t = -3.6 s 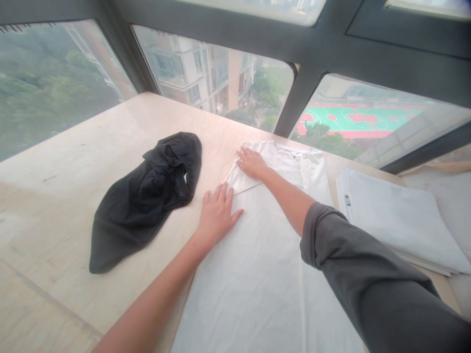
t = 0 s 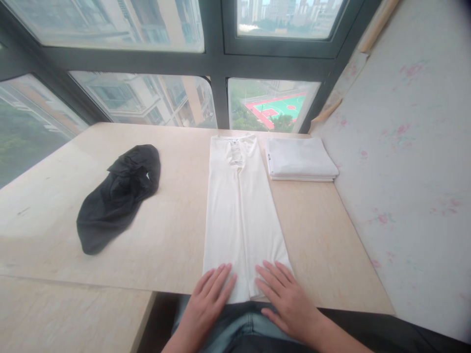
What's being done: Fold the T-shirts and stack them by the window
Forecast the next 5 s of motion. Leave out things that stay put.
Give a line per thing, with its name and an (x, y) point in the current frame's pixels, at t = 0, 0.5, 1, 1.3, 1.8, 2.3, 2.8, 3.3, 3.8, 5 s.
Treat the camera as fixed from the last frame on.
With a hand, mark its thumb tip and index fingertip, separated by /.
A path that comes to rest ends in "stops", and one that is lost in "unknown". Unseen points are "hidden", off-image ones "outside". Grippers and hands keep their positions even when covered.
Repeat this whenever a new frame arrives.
white T-shirt: (241, 211) (242, 224) (239, 231) (238, 211) (238, 209) (238, 205) (236, 204) (236, 206) (238, 215) (240, 217)
left hand: (220, 292)/(238, 278) (197, 316)/(212, 311) (191, 307)/(207, 310) (206, 204)/(209, 197) (208, 203)/(206, 197) (204, 198)/(205, 193) (220, 272)/(222, 261) (206, 268)/(218, 258) (208, 282)/(219, 281) (205, 201)/(204, 202)
right hand: (265, 309)/(253, 285) (294, 304)/(276, 306) (298, 280)/(283, 286) (265, 196)/(260, 186) (266, 194)/(268, 186) (268, 190)/(264, 183) (273, 257)/(262, 251) (280, 252)/(267, 248) (283, 262)/(274, 262) (268, 194)/(266, 191)

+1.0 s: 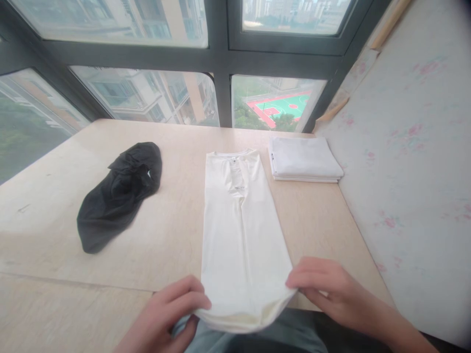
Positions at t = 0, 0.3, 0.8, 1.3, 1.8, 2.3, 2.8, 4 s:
white T-shirt: (243, 233) (241, 211) (240, 209) (240, 206) (239, 204) (238, 206) (241, 216) (243, 217)
left hand: (193, 311)/(210, 315) (208, 204)/(211, 197) (210, 202)/(208, 197) (206, 197)/(207, 192) (222, 274)/(224, 263) (207, 269)/(220, 259) (210, 284)/(220, 283) (207, 201)/(206, 201)
right hand: (304, 285)/(288, 292) (269, 197)/(263, 186) (269, 195)/(271, 186) (271, 190)/(267, 183) (276, 260)/(265, 252) (283, 254)/(269, 250) (286, 265)/(276, 264) (271, 194)/(269, 191)

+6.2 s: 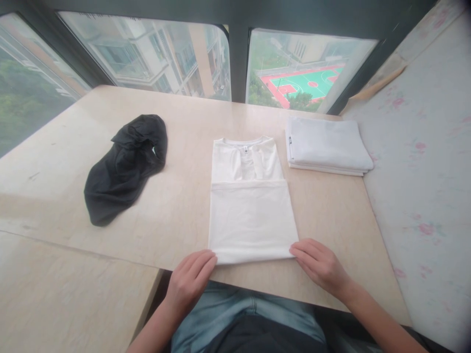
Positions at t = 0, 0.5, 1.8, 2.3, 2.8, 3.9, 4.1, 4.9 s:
white T-shirt: (251, 202) (251, 205) (251, 205) (250, 204) (251, 215) (248, 200) stops
left hand: (207, 265)/(217, 261) (208, 272)/(219, 267) (228, 277)/(231, 262) (225, 261)/(237, 251) (205, 281)/(215, 279) (207, 174)/(207, 174) (214, 181)/(211, 168) (204, 215)/(198, 205)
right hand: (300, 256)/(288, 254) (304, 261)/(292, 258) (302, 262)/(293, 259) (305, 254)/(298, 251) (310, 272)/(301, 268) (277, 165)/(274, 159) (274, 175)/(268, 165) (289, 204)/(292, 191)

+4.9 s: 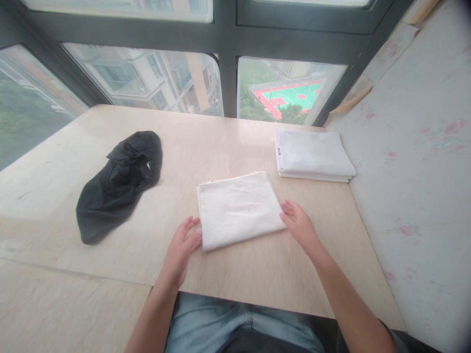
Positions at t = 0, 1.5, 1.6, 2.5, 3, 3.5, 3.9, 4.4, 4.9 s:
white T-shirt: (239, 209) (315, 139) (308, 147) (314, 151) stops
left hand: (199, 227)/(193, 218) (287, 145)/(284, 148) (282, 153)/(280, 156) (277, 190)/(276, 195) (247, 219)/(246, 225) (243, 220)/(243, 225) (246, 223)/(249, 224) (210, 199)/(214, 194) (168, 183)/(153, 169)
right hand: (281, 213)/(284, 200) (351, 147)/(346, 148) (342, 161)/(339, 159) (322, 196)/(317, 193) (285, 222)/(278, 217) (279, 230)/(272, 222) (280, 230)/(272, 223) stops

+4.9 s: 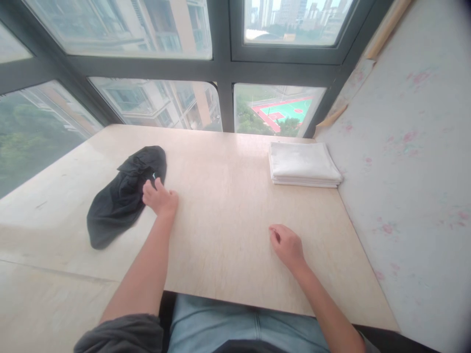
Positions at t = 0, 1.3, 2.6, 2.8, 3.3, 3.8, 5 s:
black T-shirt: (125, 194) (229, 239) (257, 255) (252, 256) stops
left hand: (171, 191)/(159, 179) (248, 302)/(249, 302) (198, 223)/(203, 226) (205, 213)/(207, 221) (217, 219)/(218, 228) (215, 221)/(213, 229) (222, 257)/(216, 261)
right hand: (274, 231)/(269, 230) (278, 232)/(277, 215) (319, 210)/(311, 202) (315, 195)/(306, 190) (287, 207)/(281, 203) (292, 213)/(279, 210) (294, 220)/(293, 212)

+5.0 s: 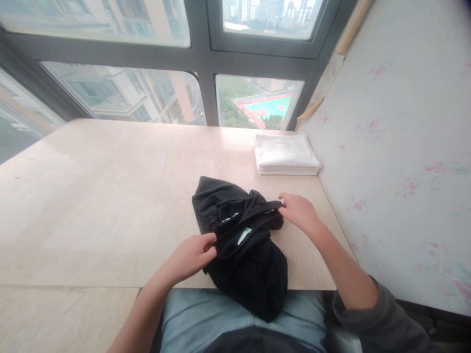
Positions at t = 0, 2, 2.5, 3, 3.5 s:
black T-shirt: (243, 247) (213, 185) (215, 202) (216, 211) (230, 242)
left hand: (212, 247)/(206, 253) outside/(66, 97) unknown
right hand: (280, 207)/(279, 200) (300, 139)/(302, 136) unknown

